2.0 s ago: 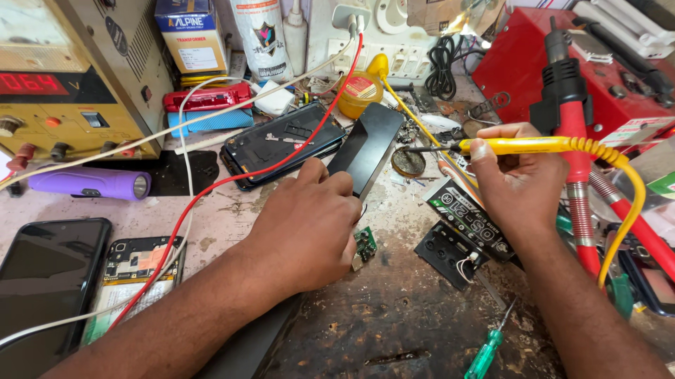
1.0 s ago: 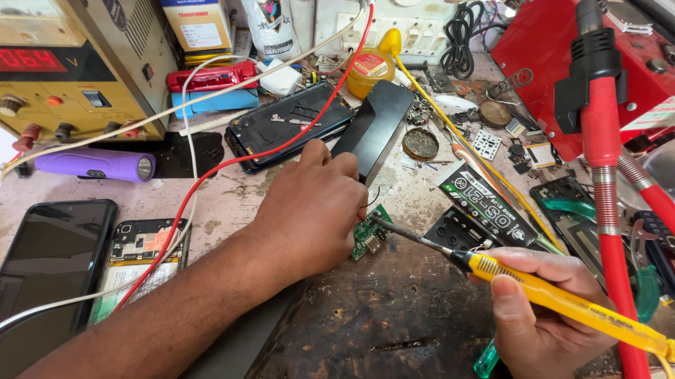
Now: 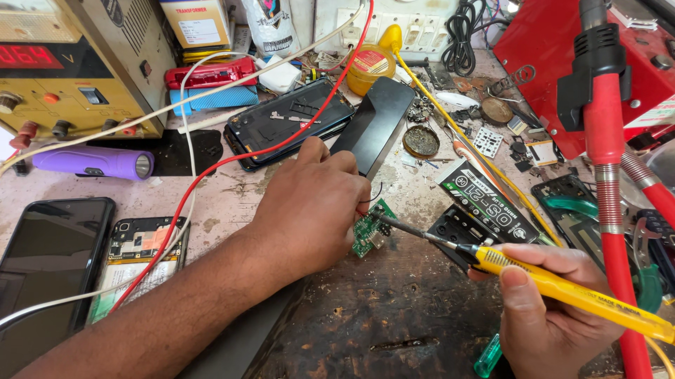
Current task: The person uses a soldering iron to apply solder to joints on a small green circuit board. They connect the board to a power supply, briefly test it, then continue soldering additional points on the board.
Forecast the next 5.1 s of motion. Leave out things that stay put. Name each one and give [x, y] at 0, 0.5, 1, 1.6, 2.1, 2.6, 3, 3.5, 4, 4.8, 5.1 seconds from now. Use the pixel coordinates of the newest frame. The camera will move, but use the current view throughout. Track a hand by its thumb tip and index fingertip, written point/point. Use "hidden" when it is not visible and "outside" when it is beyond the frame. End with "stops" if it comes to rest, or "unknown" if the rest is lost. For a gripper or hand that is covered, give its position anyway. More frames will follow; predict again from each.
yellow soldering iron: [522, 274] [521, 274] [521, 278] [516, 280] [517, 280] [513, 281] [514, 282] stops
right hand: [514, 265]/[519, 257] [512, 264]/[516, 252] [516, 269]/[521, 262] [507, 274]/[515, 265] [518, 275]/[527, 268] [508, 275]/[518, 265] [507, 279]/[518, 268] [510, 279]/[520, 265] [505, 285]/[519, 271] [506, 279]/[524, 270] [505, 279]/[522, 267]

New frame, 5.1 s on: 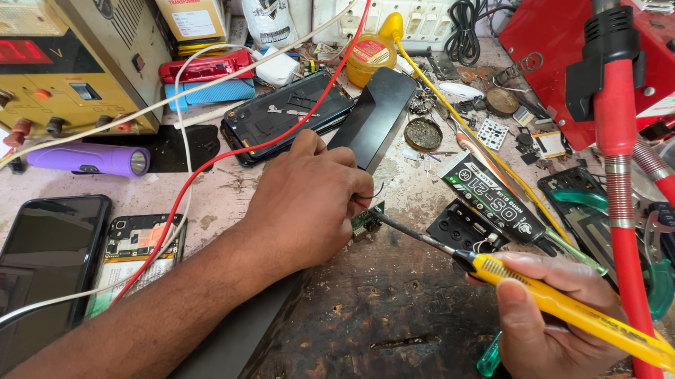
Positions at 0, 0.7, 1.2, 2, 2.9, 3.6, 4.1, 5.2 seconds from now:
yellow soldering iron: [522, 287] [553, 281] [589, 268] [594, 63] [586, 82] stops
small green circuit board: [366, 221] [362, 222] [361, 231] [361, 231] [355, 263] [395, 266] [401, 263] [378, 269]
long black speaker housing: [332, 195] [332, 195] [332, 195] [332, 195] [294, 250] [287, 246] stops
left hand: [349, 209]/[362, 205] [367, 194]/[364, 195] [373, 223]/[354, 187] [322, 214]/[320, 211] outside/[202, 305] outside/[46, 333] outside outside
right hand: [509, 279]/[527, 267] [567, 287]/[575, 281] [635, 293]/[645, 275] [588, 73]/[615, 53] [327, 328]/[348, 263] [376, 294]/[392, 257] [376, 273]/[386, 246] [339, 278]/[353, 253]

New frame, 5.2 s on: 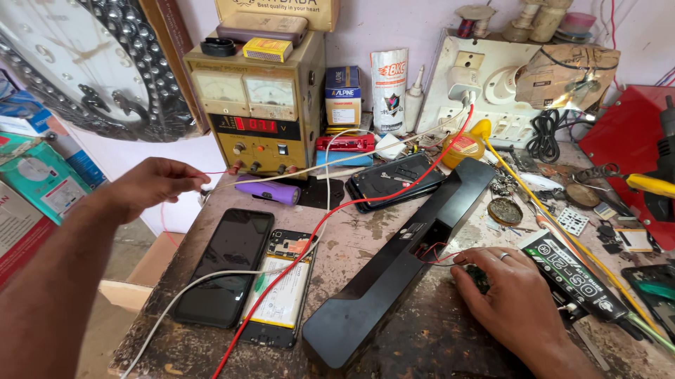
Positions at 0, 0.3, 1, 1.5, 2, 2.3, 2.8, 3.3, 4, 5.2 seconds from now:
small green circuit board: [477, 277] [478, 281] [508, 275] stops
thin red test lead: [202, 175] [202, 190] [358, 200] [439, 271] [347, 281] [312, 329] [312, 329] [312, 329] hidden hidden
left hand: [211, 181]/[217, 179] [222, 178]/[224, 181] [322, 207]/[331, 174] [372, 151]/[378, 101] [207, 259]/[208, 219] [198, 229]/[184, 194] [339, 348]/[320, 281] [223, 285]/[221, 234] [246, 154]/[236, 141] [241, 152]/[230, 145]
right hand: [453, 272]/[462, 260] [453, 277]/[461, 266] [446, 299]/[461, 249] [478, 368]/[450, 350] [486, 284]/[483, 261] [413, 251]/[397, 219] [453, 269]/[413, 237] [444, 289]/[403, 235] [438, 292]/[399, 234] [431, 293]/[393, 233]

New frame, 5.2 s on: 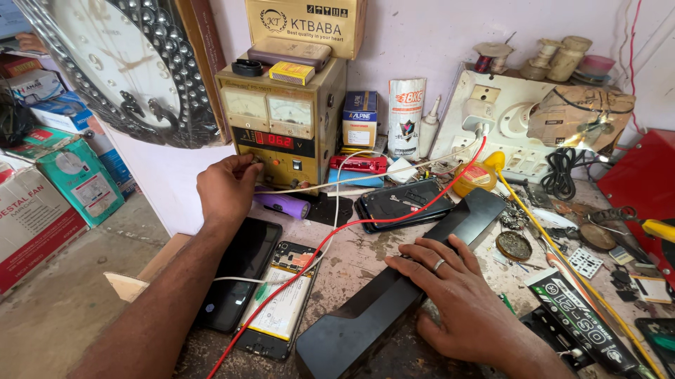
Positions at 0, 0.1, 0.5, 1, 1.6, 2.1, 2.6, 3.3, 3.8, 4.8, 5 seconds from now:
small green circuit board: [506, 303] [506, 303] [506, 303] [506, 303] [506, 303] [506, 303] [506, 303] [506, 303] [506, 303] [476, 291] [479, 295]
long black speaker housing: [403, 281] [403, 282] [405, 280] [408, 279] [409, 287] [420, 286] [320, 224] [279, 243] [290, 249] stops
black plastic button panel: [556, 337] [556, 337] [556, 337] [556, 337] [556, 337] [556, 337] [556, 337] [556, 337] [556, 337] [517, 298] [510, 266]
left hand: [257, 165]/[247, 157] [257, 165]/[248, 157] [259, 166]/[249, 158] [398, 258]/[373, 225] [451, 278]/[430, 253] [430, 357]/[406, 278] [260, 317]/[273, 239] [237, 274]/[271, 224] [537, 337]/[538, 282] [490, 300]/[487, 278] [487, 306]/[484, 288]
right hand: [424, 319]/[390, 255] [425, 318]/[391, 257] [427, 319]/[393, 257] [450, 294]/[428, 236] [515, 241]/[521, 216] [521, 246]/[526, 224] [551, 238]/[566, 218] [520, 248]/[523, 227] [582, 258]/[575, 237] [531, 290]/[526, 273] [519, 252]/[514, 239]

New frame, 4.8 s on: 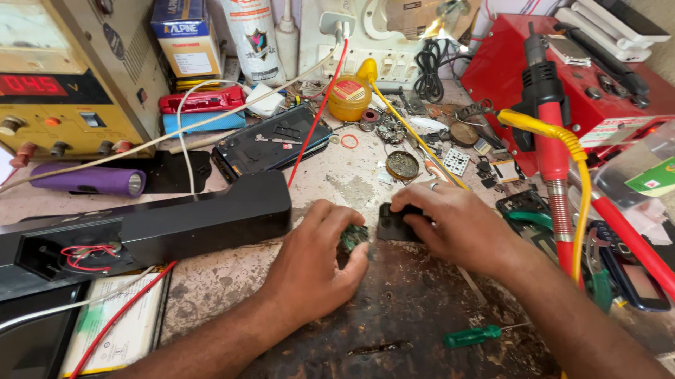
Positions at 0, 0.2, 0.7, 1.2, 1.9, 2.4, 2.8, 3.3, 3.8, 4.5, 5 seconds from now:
yellow soldering iron: [521, 122] [521, 122] [521, 122] [521, 122] [515, 99] [504, 128] [486, 136] [491, 136] [548, 279] [536, 290] [544, 319]
small green circuit board: [353, 239] [360, 244] [357, 220] [357, 214] [363, 220] [365, 230] [370, 240] stops
black plastic button panel: [401, 223] [391, 190] [356, 164] stops
green-handled screwdriver: [482, 334] [482, 334] [482, 334] [463, 254] [484, 266] stops
left hand: [366, 251]/[360, 224] [364, 259]/[359, 237] [343, 229]/[346, 188] [357, 211]/[360, 179] [364, 206]/[365, 182] [368, 225]/[341, 195] [361, 244]/[357, 189] [373, 257]/[349, 208] [359, 248]/[353, 203] [355, 237]/[356, 195] [342, 233]/[355, 197]
right hand: [409, 222]/[402, 204] [392, 181]/[384, 166] [411, 221]/[413, 203] [459, 282]/[458, 263] [475, 88]/[487, 79] [454, 113]/[458, 115] [434, 121]/[438, 127] [439, 125]/[445, 127] [519, 257]/[519, 244] [528, 262]/[510, 266] [512, 282]/[498, 282]

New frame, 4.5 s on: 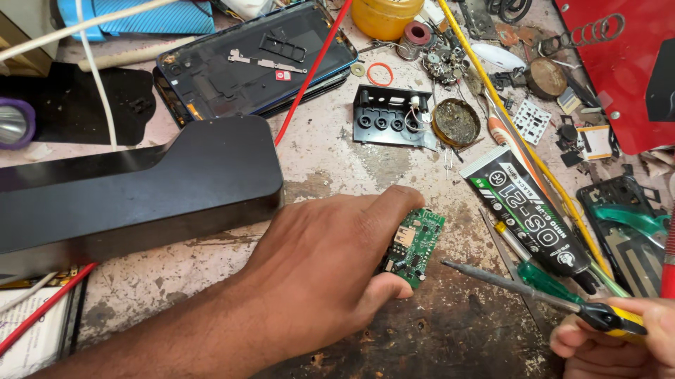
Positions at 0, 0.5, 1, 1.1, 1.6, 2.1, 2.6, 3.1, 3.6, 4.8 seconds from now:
yellow soldering iron: [612, 318] [607, 356] [553, 362] [552, 362] [552, 357] [557, 361] [579, 376] outside outside outside
small green circuit board: [413, 246] [397, 244] [401, 242] [401, 242] [404, 243] [408, 243] [417, 247] [423, 254] stops
left hand: [405, 291]/[413, 203] [380, 279]/[405, 202] [381, 272]/[413, 194] [383, 272]/[414, 192] [387, 272]/[420, 193] [388, 274]/[422, 193] [384, 285]/[426, 203] [395, 292]/[440, 206] [396, 293]/[444, 209] [399, 297]/[452, 212]
right hand: [658, 318]/[615, 311] [621, 340]/[584, 324] [583, 365]/[583, 331] [580, 366]/[584, 333] [571, 373]/[591, 343] [560, 377]/[599, 352] outside/[618, 365] outside outside outside

